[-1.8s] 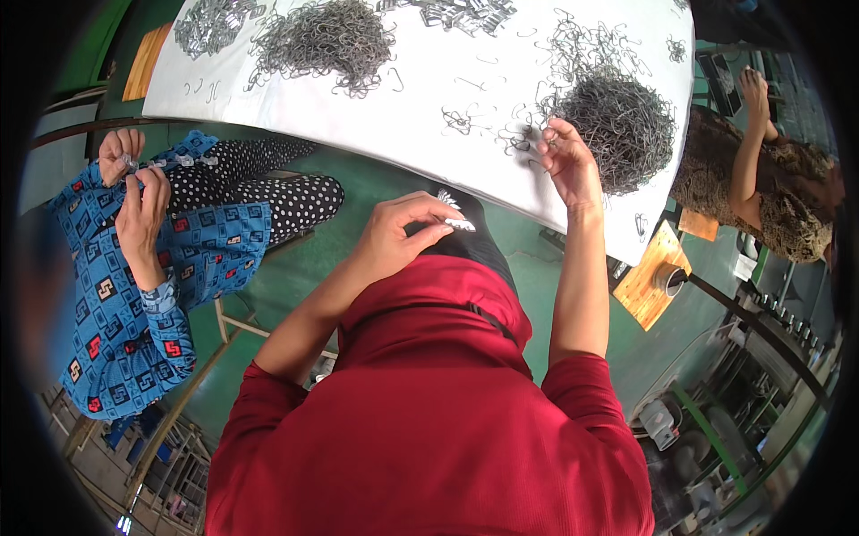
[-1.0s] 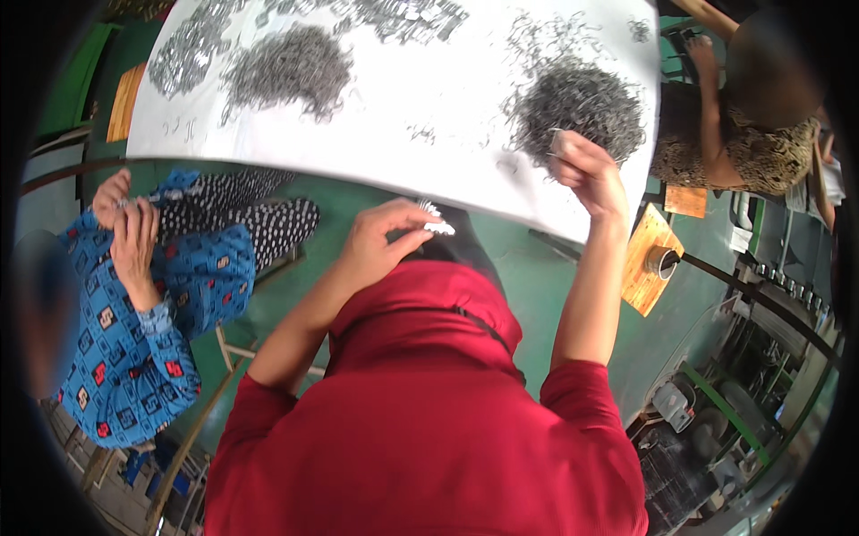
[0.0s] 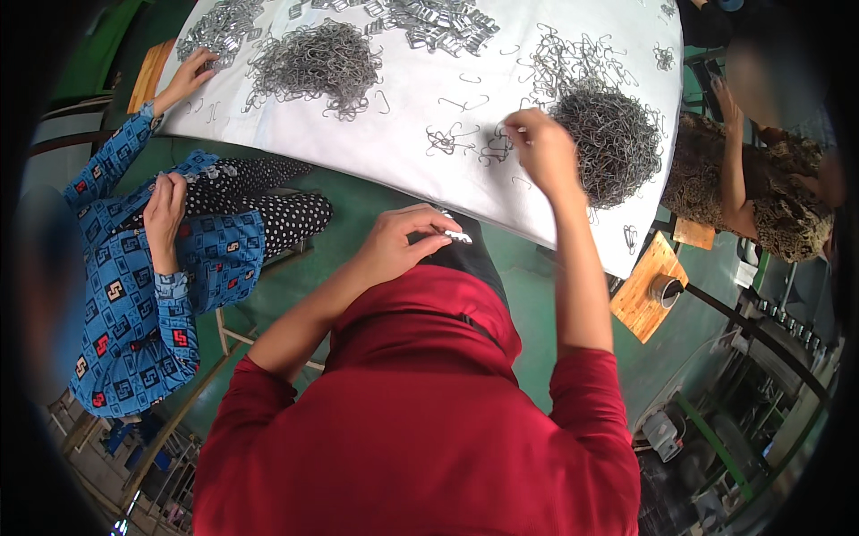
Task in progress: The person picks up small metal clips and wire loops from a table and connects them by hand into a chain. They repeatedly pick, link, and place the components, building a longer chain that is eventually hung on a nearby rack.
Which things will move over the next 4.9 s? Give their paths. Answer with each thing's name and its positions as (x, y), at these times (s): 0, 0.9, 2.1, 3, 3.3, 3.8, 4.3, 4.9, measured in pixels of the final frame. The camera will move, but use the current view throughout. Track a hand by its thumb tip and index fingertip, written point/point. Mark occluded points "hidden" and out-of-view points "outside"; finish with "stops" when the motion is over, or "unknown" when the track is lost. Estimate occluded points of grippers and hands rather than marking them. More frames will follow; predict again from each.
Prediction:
long chain of metal clips: (455, 232) (436, 224) (446, 235) (427, 213) (422, 214) (426, 210) (425, 206) (417, 190)
wire hook: (502, 130) (450, 214) hidden hidden hidden hidden hidden hidden
silver metal clip: hidden hidden (420, 67) (422, 179) (434, 181) (435, 189) (428, 205) (420, 188)
left hand: (443, 239)/(455, 227) (427, 228)/(433, 212) (421, 76)/(423, 65) (413, 186)/(421, 182) (416, 186)/(430, 180) (422, 195)/(431, 189) (413, 215)/(412, 202) (407, 194)/(406, 187)
right hand: (514, 127)/(514, 120) (452, 225)/(455, 224) (459, 244)/(461, 240) (442, 204)/(444, 200) (439, 202)/(439, 199) (440, 211)/(440, 210) (495, 128)/(497, 127) (516, 111)/(516, 104)

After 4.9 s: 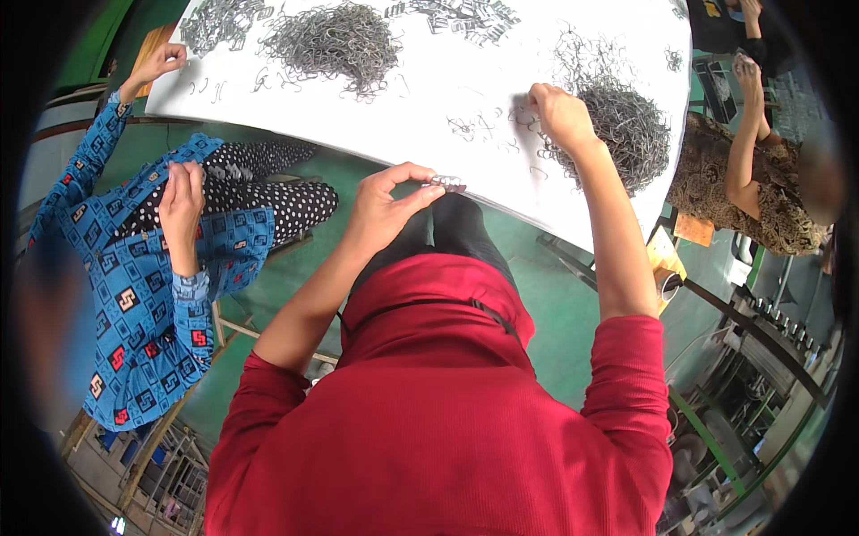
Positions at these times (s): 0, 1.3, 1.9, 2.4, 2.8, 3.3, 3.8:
long chain of metal clips: (447, 185) (476, 195) (475, 208) (469, 205) (469, 217) (458, 227) (463, 211)
silver metal clip: hidden hidden (430, 25) (467, 114) (479, 193) (442, 205) (468, 192)
left hand: (438, 190)/(436, 182) (449, 69)/(444, 66) (433, 32)/(425, 15) (454, 114)/(447, 109) (457, 201)/(457, 195) (450, 181)/(455, 175) (459, 198)/(471, 181)
right hand: (537, 110)/(536, 102) (499, 199)/(505, 191) (484, 220)/(489, 214) (480, 207)/(485, 202) (483, 215)/(490, 208) (475, 223)/(480, 215) (472, 215)/(474, 209)

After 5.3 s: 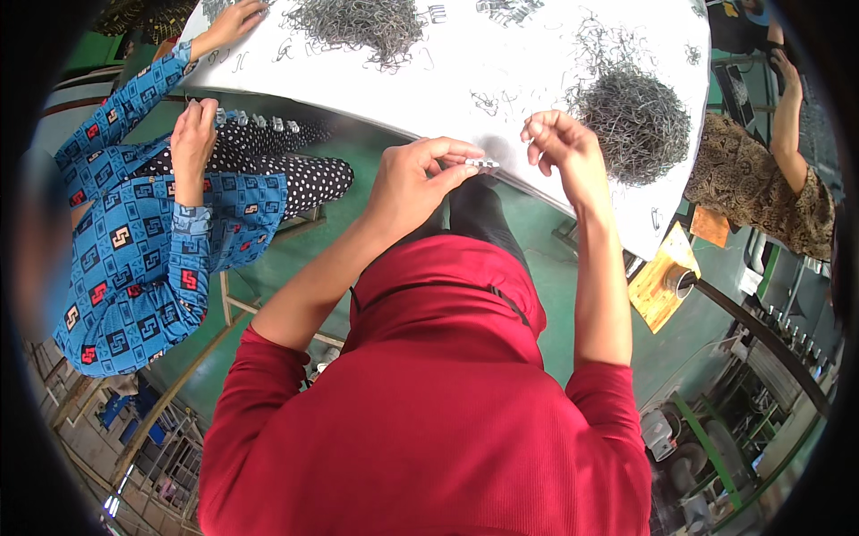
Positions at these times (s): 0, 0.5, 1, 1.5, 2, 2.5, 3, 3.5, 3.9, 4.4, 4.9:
long chain of metal clips: (479, 165) (499, 171) (493, 175) (495, 167) (461, 204) (445, 180) (442, 152) (464, 152) (466, 189) (508, 185) (512, 193)
silver metal clip: (482, 163) (498, 169) hidden hidden hidden hidden hidden hidden hidden hidden hidden
wire hook: (528, 135) (516, 152) hidden hidden hidden hidden hidden hidden hidden hidden hidden
silver metal clip: hidden hidden hidden (503, 135) (477, 185) (448, 179) (445, 151) (467, 149) (490, 173) hidden hidden
wire hook: hidden hidden hidden hidden hidden hidden (540, 109) (549, 115) (514, 154) hidden hidden
left hand: (470, 170)/(477, 152) (484, 165)/(491, 155) (442, 14)/(442, 5) (493, 136)/(490, 122) (459, 191)/(458, 179) (438, 186)/(443, 172) (430, 160)/(436, 137) (453, 156)/(458, 137) (471, 182)/(477, 159) (488, 90)/(491, 88) (509, 26)/(498, 18)
right hand: (530, 124)/(526, 127) (513, 160)/(511, 158) (513, 182)/(515, 180) (509, 170)/(509, 168) (470, 199)/(466, 194) (527, 116)/(530, 113) (544, 106)/(550, 106) (552, 111)/(550, 111) (513, 169)/(517, 167) (540, 184)/(545, 180) (523, 213)/(529, 207)

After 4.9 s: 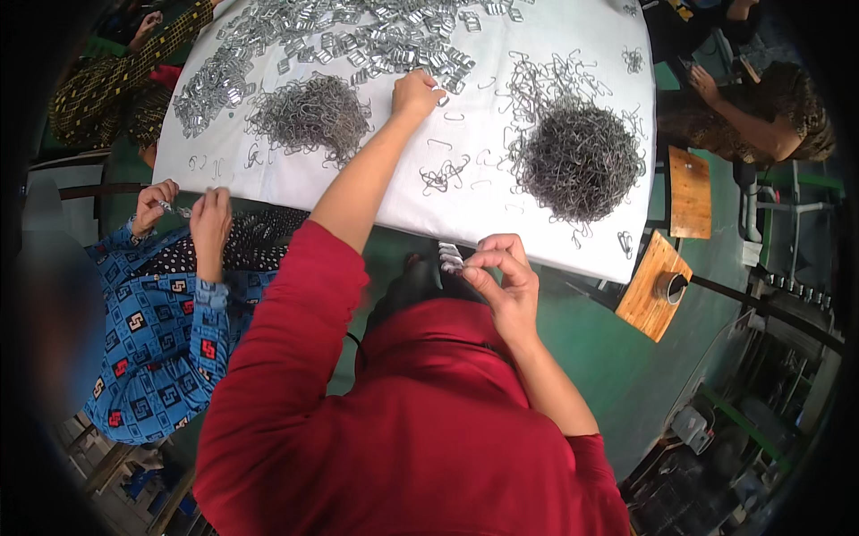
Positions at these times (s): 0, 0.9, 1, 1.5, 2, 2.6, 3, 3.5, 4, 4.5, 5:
long chain of metal clips: (451, 257) (447, 290) (447, 289) (426, 314) (416, 298) (422, 303) (481, 312) (637, 362) (725, 425) (746, 428) (792, 376)
silver metal clip: (440, 96) (452, 273) (454, 280) (433, 324) (425, 308) (430, 304) (488, 309) (647, 365) (733, 434) (784, 444) hidden
wire hook: hidden hidden hidden hidden hidden (481, 166) (499, 165) (668, 363) (741, 439) hidden hidden
left hand: (442, 94)/(431, 89) (441, 283)/(444, 263) (438, 293)/(443, 273) (417, 329)/(422, 318) (410, 312)/(416, 300) (418, 312)/(424, 294) (471, 317)/(479, 301) (630, 365)/(639, 351) (715, 420)/(729, 409) (737, 352)/(744, 351) (743, 340)/(745, 338)
right hand: (465, 272)/(469, 267) (457, 287)/(459, 281) (453, 293)/(455, 285) (479, 182)/(477, 178) (473, 163)/(473, 162) (483, 160)/(484, 162) (502, 171)/(501, 168) (665, 374)/(664, 372) (737, 442)/(739, 439) unknown

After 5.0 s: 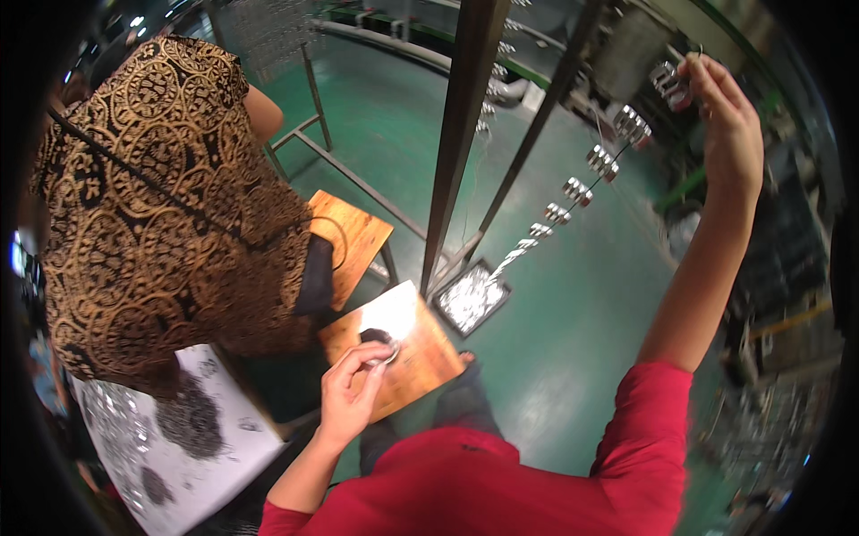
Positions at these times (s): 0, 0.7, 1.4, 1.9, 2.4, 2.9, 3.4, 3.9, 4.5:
long chain of metal clips: (580, 192) hidden hidden (516, 54) (467, 93) (462, 97) (464, 101) (454, 111) (465, 113)
left hand: (372, 370)/(378, 358) (457, 300)/(459, 289) (450, 314)/(449, 303) (494, 296)/(496, 286) (468, 155)/(462, 147) (467, 132)/(460, 125) (465, 138)/(464, 129) (459, 149)/(458, 141) (471, 154)/(467, 147)
right hand: (681, 60)/(668, 52) outside outside outside (480, 147)/(479, 140) (477, 145)/(475, 135) (472, 150)/(473, 144) (461, 159)/(462, 160) (468, 160)/(466, 161)

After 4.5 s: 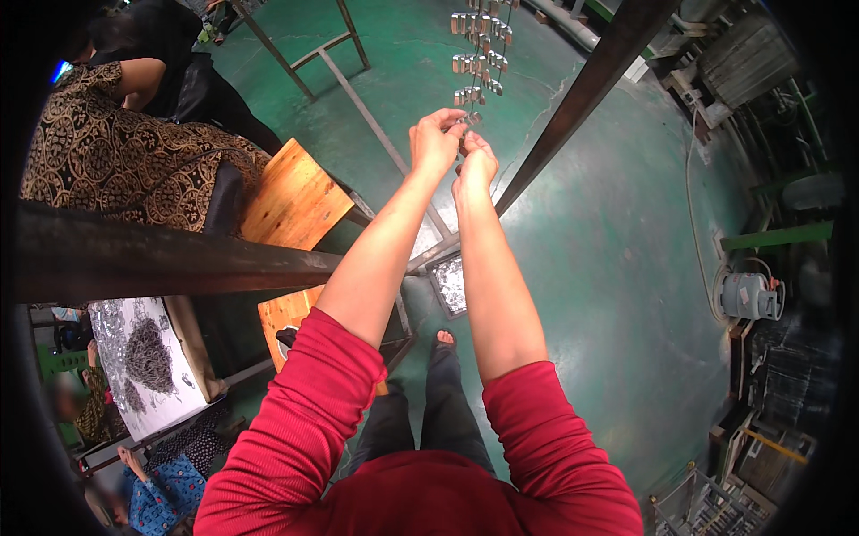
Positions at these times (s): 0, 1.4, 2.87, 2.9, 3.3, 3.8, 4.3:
short chain of metal clips: hidden (207, 484) (108, 425) (108, 426) (115, 443) (98, 429) (101, 429)
left hand: (462, 126)/(461, 114) (213, 490)/(205, 483) (100, 423)/(97, 414) (100, 424)/(97, 416) (103, 435)/(100, 428) stops
right hand: (467, 133)/(466, 133) (204, 487)/(207, 487) (105, 421)/(107, 419) (105, 423)/(107, 422) (113, 435)/(114, 430) (144, 412)/(144, 408) (138, 387)/(136, 379)

